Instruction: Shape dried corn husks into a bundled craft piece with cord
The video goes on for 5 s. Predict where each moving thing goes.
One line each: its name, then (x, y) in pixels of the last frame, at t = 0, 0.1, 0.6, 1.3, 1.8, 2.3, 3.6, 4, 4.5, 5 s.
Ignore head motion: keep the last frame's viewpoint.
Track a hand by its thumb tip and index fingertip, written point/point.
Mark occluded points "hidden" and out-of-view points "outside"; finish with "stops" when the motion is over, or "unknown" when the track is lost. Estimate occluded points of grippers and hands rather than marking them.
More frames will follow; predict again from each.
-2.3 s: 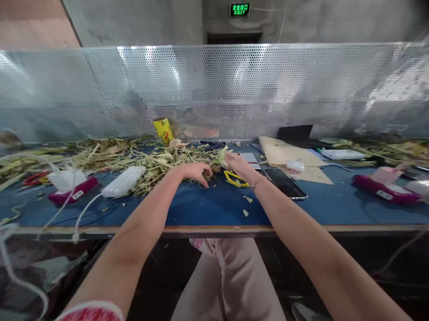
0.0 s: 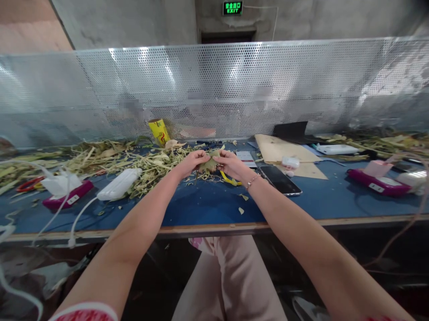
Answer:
olive-green dried husk leaf: (209, 164) (209, 162) (210, 158) (208, 158) (207, 158) (208, 159) (221, 154) (221, 156) (218, 162) (220, 157)
left hand: (212, 157)/(204, 160) (212, 157)/(203, 160) (208, 155)/(200, 158) (207, 155)/(199, 157) (205, 154)/(197, 157) (205, 155)/(199, 158) (212, 163)/(211, 166) (217, 160)/(215, 161) (221, 177)/(220, 172) (220, 170)/(217, 171)
right hand: (211, 159)/(215, 156) (212, 158)/(216, 157) (216, 158)/(219, 155) (213, 158)/(219, 155) (216, 161)/(217, 154) (215, 164)/(219, 157) (232, 150)/(230, 151) (227, 154)/(226, 152) (221, 157)/(221, 155) (224, 152)/(229, 149)

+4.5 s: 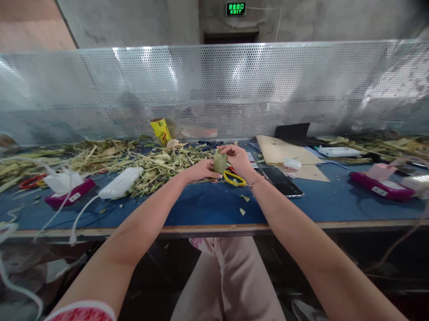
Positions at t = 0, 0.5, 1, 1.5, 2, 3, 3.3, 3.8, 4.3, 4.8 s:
olive-green dried husk leaf: (220, 162) (222, 158) (220, 158) (220, 158) (216, 162) (213, 157) (210, 157) (214, 157) (218, 157) (221, 156)
left hand: (223, 178)/(221, 172) (222, 171)/(218, 171) (222, 168)/(217, 166) (222, 173)/(219, 167) (217, 173)/(220, 164) (207, 161)/(208, 161) (203, 162)/(205, 162) (212, 163)/(212, 161) (213, 163)/(212, 166) (219, 167)/(211, 172)
right hand: (223, 157)/(223, 155) (226, 152)/(231, 149) (224, 151)/(225, 147) (223, 149)/(222, 149) (219, 152)/(218, 156) (217, 152)/(217, 156) (214, 154)/(215, 157) (220, 150)/(219, 154) (223, 147)/(223, 153) (226, 145)/(226, 151)

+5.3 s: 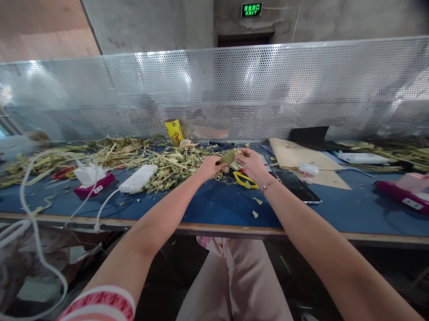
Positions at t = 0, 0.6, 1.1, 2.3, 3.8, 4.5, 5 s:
olive-green dried husk leaf: (228, 158) (227, 157) (229, 156) (225, 156) (199, 144) stops
scissors with yellow and red handles: (242, 177) (242, 177) (242, 177) (242, 177) (230, 165) (228, 164) (227, 163)
left hand: (227, 165)/(219, 169) (227, 165)/(219, 167) (229, 167)/(223, 170) (219, 164)/(219, 153) (198, 146)/(199, 148) (197, 147)/(196, 151) (198, 149)/(200, 153)
right hand: (234, 154)/(239, 151) (235, 150)/(239, 153) (235, 149)/(238, 152) (232, 164)/(234, 162) (229, 169)/(234, 165) (226, 170)/(232, 169) (226, 167)/(232, 169)

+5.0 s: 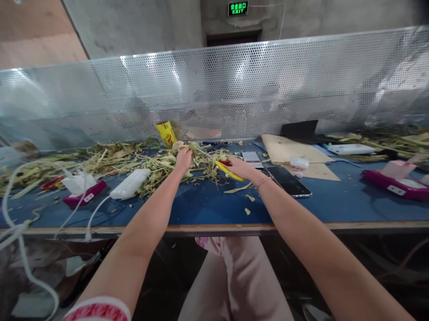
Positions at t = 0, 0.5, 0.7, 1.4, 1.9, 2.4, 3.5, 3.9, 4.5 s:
olive-green dried husk leaf: (192, 148) (192, 147) (192, 147) (195, 149) (196, 150) (198, 149) (217, 167) (218, 167) (205, 156)
scissors with yellow and red handles: (219, 162) (219, 162) (219, 162) (219, 162) (221, 163) (221, 161) (231, 176) stops
left hand: (190, 151)/(192, 154) (190, 150)/(190, 154) (189, 150)/(189, 154) (195, 152)/(195, 156) (196, 155)/(194, 159) (199, 156)/(197, 159) (218, 155)/(217, 160) (219, 157)/(217, 160) (201, 154)/(205, 153)
right hand: (218, 167)/(225, 168) (221, 163)/(229, 167) (221, 163)/(229, 167) (220, 166)/(227, 167) (222, 167)/(228, 167) (224, 165)/(228, 166) (222, 160)/(224, 160) (223, 160)/(223, 160) (233, 179)/(233, 174)

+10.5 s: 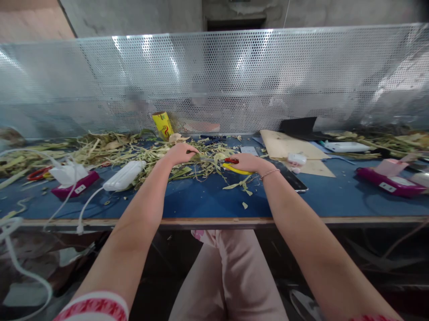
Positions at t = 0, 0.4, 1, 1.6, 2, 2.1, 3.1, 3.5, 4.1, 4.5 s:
olive-green dried husk leaf: (196, 157) (196, 157) (194, 156) (199, 147) (216, 163) (215, 164) (214, 162) (212, 162) (223, 164) (221, 164)
scissors with yellow and red handles: (224, 163) (224, 163) (226, 162) (233, 171) stops
left hand: (194, 154)/(198, 153) (195, 155)/(200, 155) (191, 153)/(197, 152) (203, 142)/(200, 143) (219, 151)/(214, 154) (219, 150)/(214, 155) (215, 149)/(211, 156) (215, 150)/(212, 156) (218, 148)/(216, 159) (216, 150)/(216, 157)
right hand: (225, 165)/(229, 165) (225, 166)/(229, 167) (228, 164)/(235, 166) (224, 148)/(227, 150) (219, 150)/(223, 154) (219, 150)/(223, 154) (217, 153)/(221, 155) (217, 153)/(220, 155) (219, 149)/(221, 153) (220, 150)/(223, 153)

